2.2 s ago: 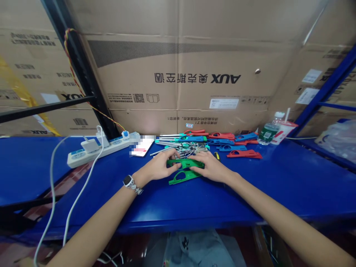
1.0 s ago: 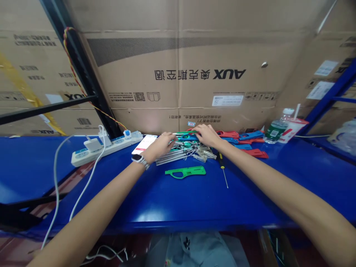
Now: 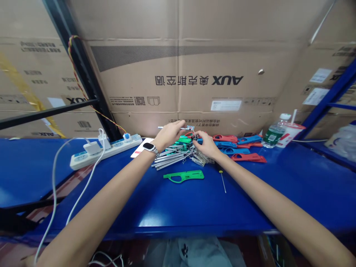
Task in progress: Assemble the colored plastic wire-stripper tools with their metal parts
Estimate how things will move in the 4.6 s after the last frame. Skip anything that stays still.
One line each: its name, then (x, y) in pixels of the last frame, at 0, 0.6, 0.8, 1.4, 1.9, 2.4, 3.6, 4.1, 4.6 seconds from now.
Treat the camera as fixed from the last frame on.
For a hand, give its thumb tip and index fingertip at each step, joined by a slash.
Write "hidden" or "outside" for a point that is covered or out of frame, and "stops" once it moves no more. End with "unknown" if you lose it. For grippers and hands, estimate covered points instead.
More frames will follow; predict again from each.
metal tube with wired mechanism: (177, 129) (184, 135) (188, 138) (185, 136) (187, 135) (181, 161) (168, 169) stops
left hand: (183, 130)/(185, 130) (181, 136)/(182, 134) (188, 143)/(186, 144) (178, 138)/(184, 139) (187, 142)/(190, 138) (184, 164)/(181, 170) (186, 181)/(184, 173) (187, 178)/(184, 175) (184, 186)/(183, 171)
right hand: (194, 141)/(191, 137) (196, 143)/(193, 136) (196, 143)/(195, 138) (199, 148)/(198, 144) (194, 145)/(192, 143) (193, 166)/(192, 162) (188, 174)/(185, 171) stops

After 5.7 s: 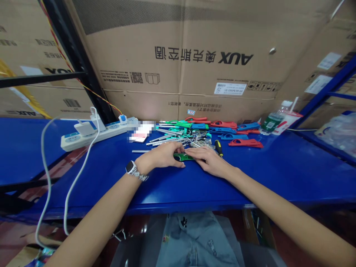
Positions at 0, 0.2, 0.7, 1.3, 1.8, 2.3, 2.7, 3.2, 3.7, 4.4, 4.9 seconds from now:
left hand: (185, 167)/(184, 154) (187, 165)/(185, 154) (191, 155)/(187, 155) (191, 150)/(189, 158) (192, 153)/(187, 158) (186, 169)/(184, 154) (183, 162)/(183, 154) (184, 162)/(184, 156) (184, 160)/(184, 153) (183, 161)/(184, 152) (183, 156)/(183, 156)
right hand: (194, 158)/(181, 153) (194, 155)/(184, 149) (194, 153)/(186, 148) (195, 152)/(186, 147) (192, 154)/(187, 150) (191, 155)/(186, 152) (194, 157)/(181, 153) (195, 155)/(182, 152) (196, 154)/(184, 152) stops

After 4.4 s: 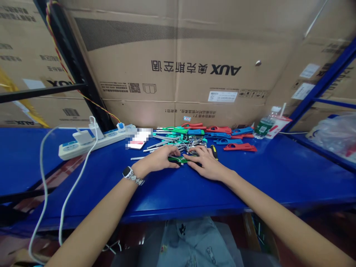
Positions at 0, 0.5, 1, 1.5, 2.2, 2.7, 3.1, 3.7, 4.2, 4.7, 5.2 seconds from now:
left hand: (180, 166)/(180, 158) (180, 162)/(180, 161) (175, 161)/(178, 161) (175, 160)/(176, 163) (177, 161)/(177, 163) (176, 160)/(175, 164) (171, 156)/(174, 153) (170, 156)/(172, 159) (170, 158)/(172, 162) (172, 156)/(174, 161) (173, 157)/(175, 161)
right hand: (188, 163)/(181, 156) (185, 162)/(182, 159) (185, 160)/(183, 160) (187, 163)/(181, 161) (187, 165)/(180, 164) (187, 166)/(180, 163) (187, 167)/(181, 164) (178, 159)/(176, 159) (181, 157)/(180, 159) stops

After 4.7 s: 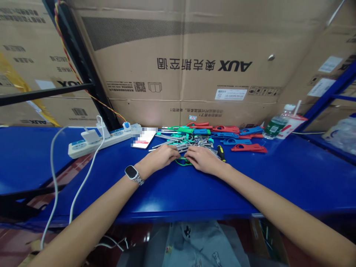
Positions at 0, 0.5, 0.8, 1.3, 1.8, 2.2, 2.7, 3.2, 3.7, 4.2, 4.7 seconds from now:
left hand: (178, 156)/(180, 161) (179, 157)/(181, 161) (177, 156)/(181, 160) (177, 156)/(179, 160) (176, 160)/(180, 162) (175, 162)/(179, 162) (177, 161)/(177, 165) (177, 162)/(177, 165) (177, 163)/(178, 164) (181, 160)/(183, 158) (187, 159)/(190, 162)
right hand: (187, 158)/(185, 159) (185, 158)/(185, 161) (186, 158)/(186, 161) (189, 161)/(186, 162) (188, 159)/(186, 160) (189, 167)/(186, 160) (191, 164)/(188, 162) (191, 160)/(189, 163) (192, 162)/(192, 165) (193, 162)/(189, 161) (193, 160)/(192, 162)

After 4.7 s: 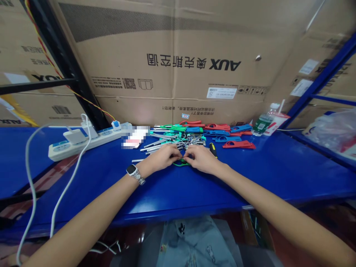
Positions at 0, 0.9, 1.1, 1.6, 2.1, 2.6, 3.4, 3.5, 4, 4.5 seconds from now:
green plastic shell half (cover): (178, 128) (178, 128) (178, 128) (178, 128) (178, 128) (178, 128) (178, 128) (178, 128) (178, 128) (170, 127)
metal tube with wired mechanism: (164, 159) (163, 162) (163, 162) (164, 159) (165, 159) (164, 158) (164, 160) (163, 160) (165, 159) (173, 160)
left hand: (180, 157)/(182, 160) (174, 167)/(181, 162) (174, 167)/(182, 161) (164, 161)/(167, 161) (164, 159)/(169, 158) (165, 160)/(168, 162) (170, 159)/(169, 162) (170, 161)/(170, 162) (169, 160)/(174, 156) (167, 132)/(168, 134)
right hand: (185, 159)/(184, 161) (185, 165)/(182, 162) (185, 164)/(183, 163) (186, 165)/(182, 163) (186, 164)/(183, 163) (186, 165)/(183, 164) (185, 166)/(183, 164) (185, 166)/(183, 164) (189, 161)/(183, 159) (171, 130)/(172, 127)

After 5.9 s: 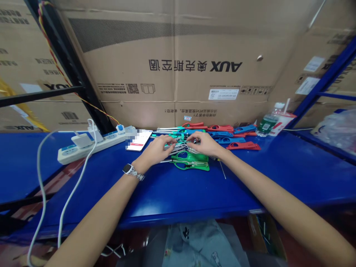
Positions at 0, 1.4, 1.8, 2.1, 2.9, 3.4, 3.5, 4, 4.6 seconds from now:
small teal plastic trigger: (180, 142) (186, 148) (185, 159) (182, 161) (184, 164) (185, 162) (185, 163) (184, 160) (184, 160)
left hand: (175, 145)/(177, 145) (189, 155)/(189, 147) (182, 161)/(184, 160) (178, 160)/(180, 161) (179, 161)/(183, 164) (181, 162)/(182, 163) (181, 163)/(182, 162) (182, 164)/(181, 170) (179, 165)/(179, 170)
right hand: (187, 144)/(186, 143) (185, 148)/(189, 144) (183, 156)/(187, 153) (191, 160)/(191, 156) (190, 164)/(193, 160) (186, 164)/(189, 162) (183, 166)/(187, 165) (186, 163)/(186, 164) (187, 162)/(187, 163)

